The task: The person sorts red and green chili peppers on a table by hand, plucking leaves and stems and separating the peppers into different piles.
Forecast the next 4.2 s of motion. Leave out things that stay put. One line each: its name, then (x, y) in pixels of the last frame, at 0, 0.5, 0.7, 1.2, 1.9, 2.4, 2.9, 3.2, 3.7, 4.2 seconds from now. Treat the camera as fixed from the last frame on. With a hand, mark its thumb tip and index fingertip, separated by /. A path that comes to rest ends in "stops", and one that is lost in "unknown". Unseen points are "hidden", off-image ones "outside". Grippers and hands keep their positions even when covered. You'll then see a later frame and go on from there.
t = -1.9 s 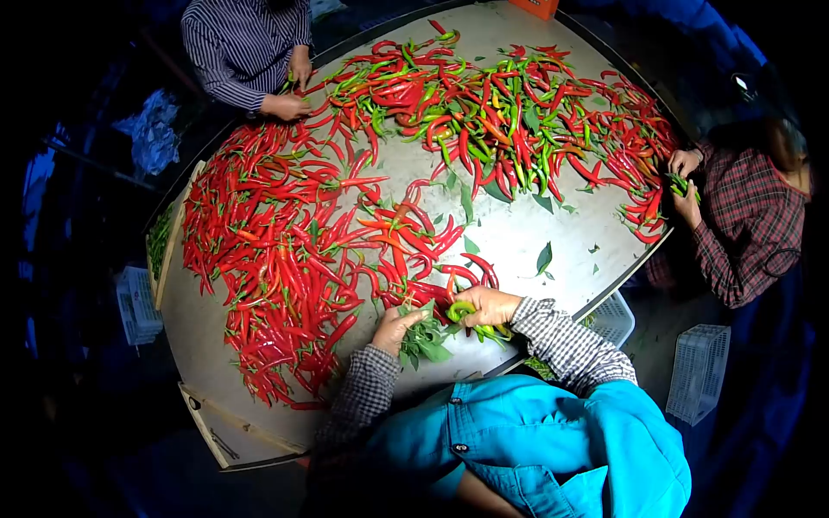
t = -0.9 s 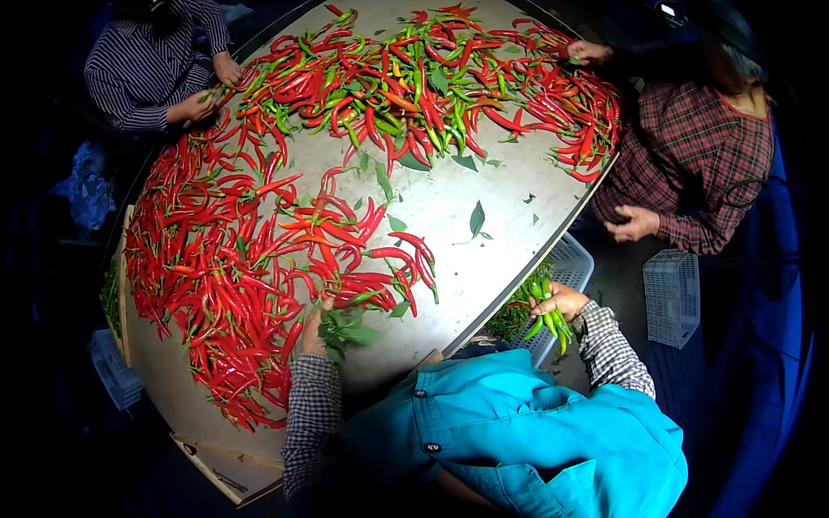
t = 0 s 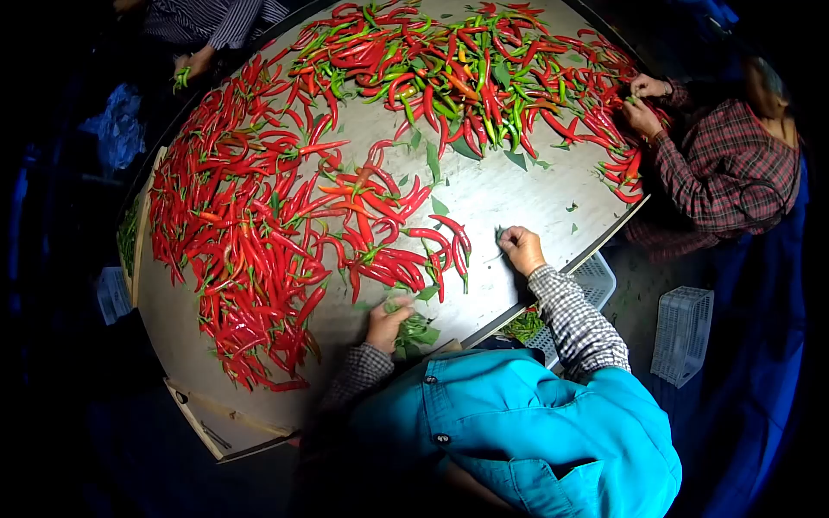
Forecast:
bunch of green leaves: (413, 332) (431, 313) (422, 314) (385, 332) (366, 337) (414, 324) (365, 306) (366, 298) (383, 292) (384, 290)
dark green pointed leaf: (500, 238) (450, 277) hidden hidden hidden hidden hidden hidden hidden hidden
handful of red chili peppers: (394, 267) (394, 267) (394, 267) (394, 267) (394, 267) (345, 272) hidden hidden hidden hidden
left hand: (408, 308)/(408, 301) (423, 289)/(427, 287) (414, 283)/(425, 282) (379, 316)/(380, 314) (373, 330)/(371, 318) (421, 340)/(424, 328) (362, 287)/(355, 271) (363, 284)/(353, 274) (373, 274)/(369, 272) (378, 270)/(373, 266)
right hand: (503, 242)/(505, 240) (452, 286)/(456, 283) (422, 298)/(422, 293) (386, 282)/(382, 280) (450, 273)/(447, 217) (361, 291)/(341, 245) (353, 301)/(338, 283) (404, 283)/(394, 266) (420, 278)/(412, 261) (418, 276)/(413, 262)

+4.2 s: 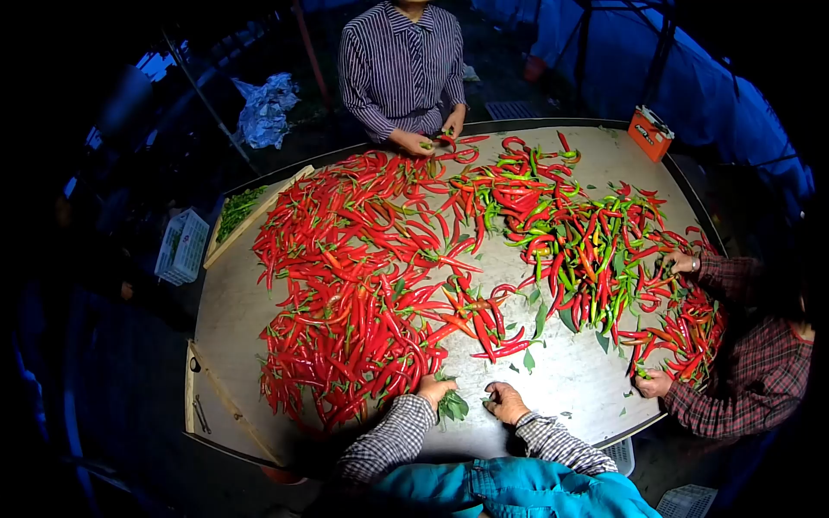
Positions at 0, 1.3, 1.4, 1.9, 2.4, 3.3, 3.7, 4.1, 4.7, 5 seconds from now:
cluster of red and orange chili peppers: (481, 317) (470, 315) (458, 316) (444, 324) stops
right hand: (486, 406)/(488, 393) (490, 353)/(499, 328) (472, 341)/(478, 329) (479, 351)/(489, 303) (446, 341)/(451, 298) (452, 346)/(451, 299) stops

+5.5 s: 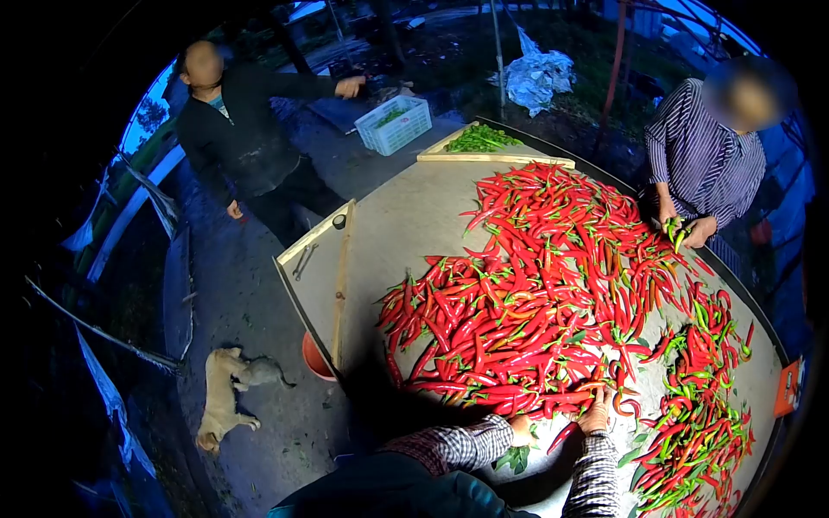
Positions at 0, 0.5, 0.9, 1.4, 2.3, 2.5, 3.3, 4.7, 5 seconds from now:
cluster of red and orange chili peppers: (571, 398) (570, 398) (572, 399) (573, 398) (572, 398) (572, 396) (545, 362) hidden hidden
orange-red chili pepper: hidden hidden hidden hidden hidden hidden (634, 406) (622, 379) (621, 377)
right hand: (563, 416)/(600, 384) (564, 417)/(599, 384) (563, 413)/(599, 384) (562, 416)/(599, 384) (569, 414)/(600, 382) (566, 416)/(600, 385) (537, 365)/(570, 338) (612, 399)/(629, 380) (610, 404)/(628, 381)

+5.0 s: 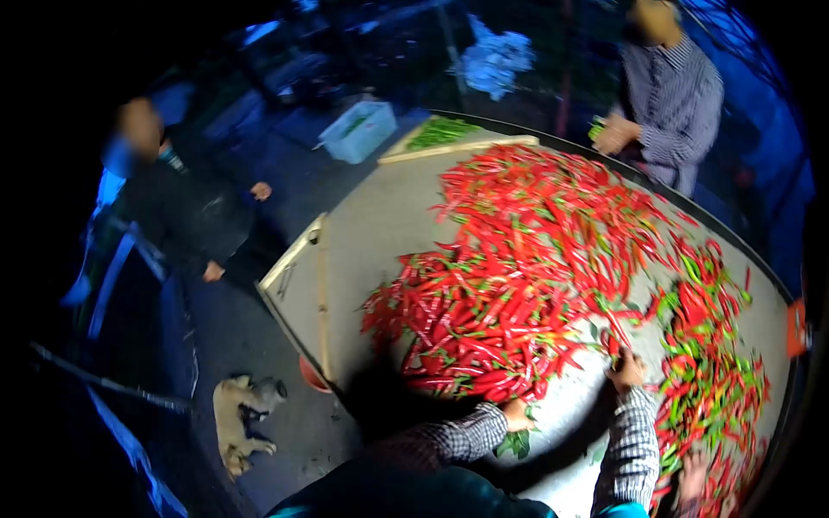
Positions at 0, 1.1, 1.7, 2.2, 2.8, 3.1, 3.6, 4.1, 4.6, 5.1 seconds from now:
orange-red chili pepper: (614, 346) (573, 347) (529, 345) hidden hidden hidden hidden hidden hidden hidden
handful of long red chili peppers: hidden hidden hidden hidden hidden hidden (679, 396) (656, 442) (550, 369) (550, 369)
slender red chili pepper: hidden hidden hidden hidden hidden (655, 387) (625, 414) (632, 428) (632, 428) (591, 461)
small bunch of green leaves: hidden hidden hidden hidden hidden hidden (640, 414) (640, 414) (640, 414) (611, 427)
left hand: (532, 423)/(536, 401) (534, 427)/(539, 405) (537, 425)/(536, 407) (543, 420)/(545, 404) (530, 424)/(529, 420) stops
right hand: (607, 374)/(623, 349) (546, 373)/(563, 360) (493, 350)/(541, 335) (490, 343)/(517, 323) (623, 396)/(632, 389) (663, 401)/(684, 381) (642, 416)/(660, 400) (637, 453)/(646, 452) (590, 421)/(603, 410) (607, 432)/(613, 431)

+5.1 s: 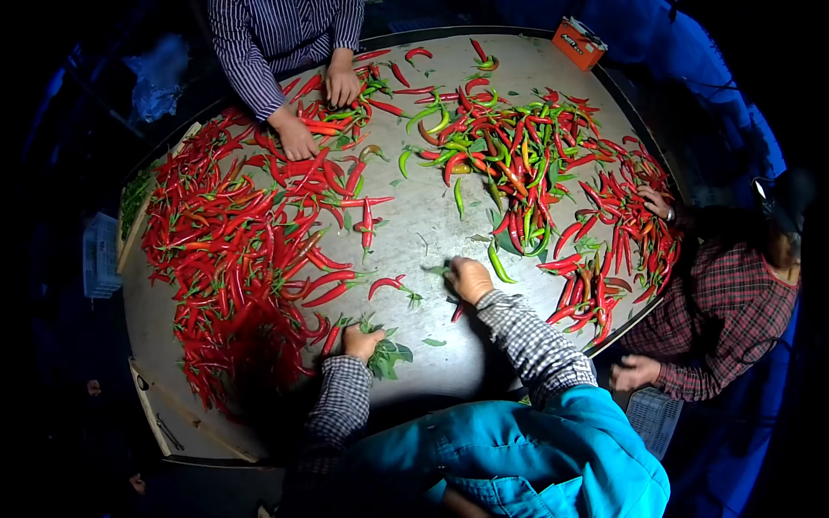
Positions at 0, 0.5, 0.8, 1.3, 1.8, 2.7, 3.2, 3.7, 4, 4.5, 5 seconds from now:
bunch of green leaves: (386, 355) (386, 355) (386, 355) (386, 355) (388, 355) (417, 379) (411, 384) (426, 373) (411, 377) (410, 373) (396, 342)
slender red chili pepper: (459, 308) (453, 294) (453, 294) (453, 294) (453, 294) (453, 294) (453, 294) (453, 294) (453, 294) (442, 284) (381, 284)
bright green chili pepper: (497, 264) (489, 269) (485, 272) (476, 270) (476, 270) (476, 270) (476, 270) (476, 270) (476, 270) (459, 260) (426, 229)
small bunch of green leaves: (440, 269) (484, 244) (515, 278) (478, 289) (465, 298) (416, 359) hidden hidden hidden hidden hidden
left hand: (382, 333)/(380, 325) (383, 331)/(381, 326) (382, 332)/(381, 326) (382, 331)/(380, 324) (383, 332)/(379, 322) (413, 353)/(421, 352) (416, 367)/(415, 365) (428, 350)/(425, 344) (415, 355)/(416, 348) (421, 358)/(420, 349) (398, 317)/(392, 308)
right hand: (448, 273)/(453, 266) (490, 258)/(494, 251) (519, 268)/(522, 268) (480, 293)/(484, 274) (461, 297)/(468, 289) (422, 373)/(418, 358) (467, 340)/(468, 326) (432, 355)/(428, 348) (430, 358)/(421, 341) (440, 290)/(459, 254) (433, 243)/(438, 234)

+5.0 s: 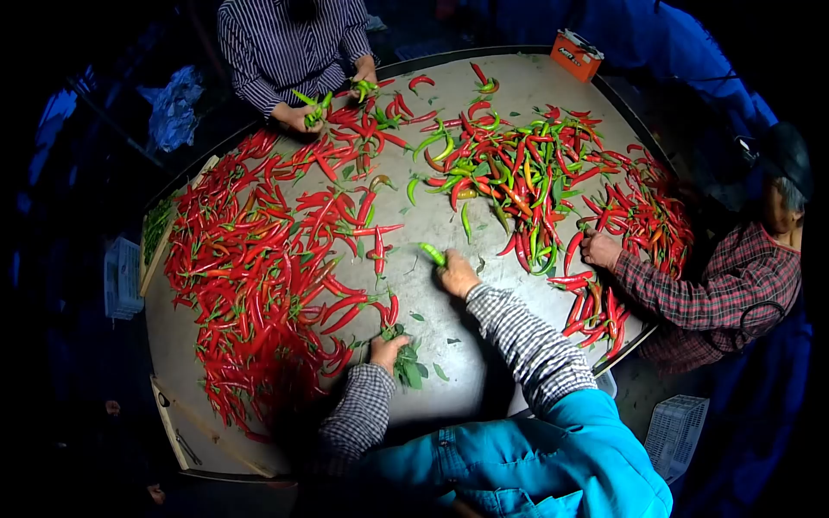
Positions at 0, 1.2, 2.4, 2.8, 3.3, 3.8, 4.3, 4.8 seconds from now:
bunch of green chili peppers: hidden (477, 226) (504, 276) (553, 298) (560, 268) (550, 248) (498, 266) (539, 304)
right hand: (442, 267)/(446, 258) (487, 240)/(486, 225) (499, 291)/(507, 269) (543, 301)/(539, 291) (547, 283)/(550, 276) (538, 264)/(546, 252) (491, 284)/(493, 261) (527, 318)/(529, 303)

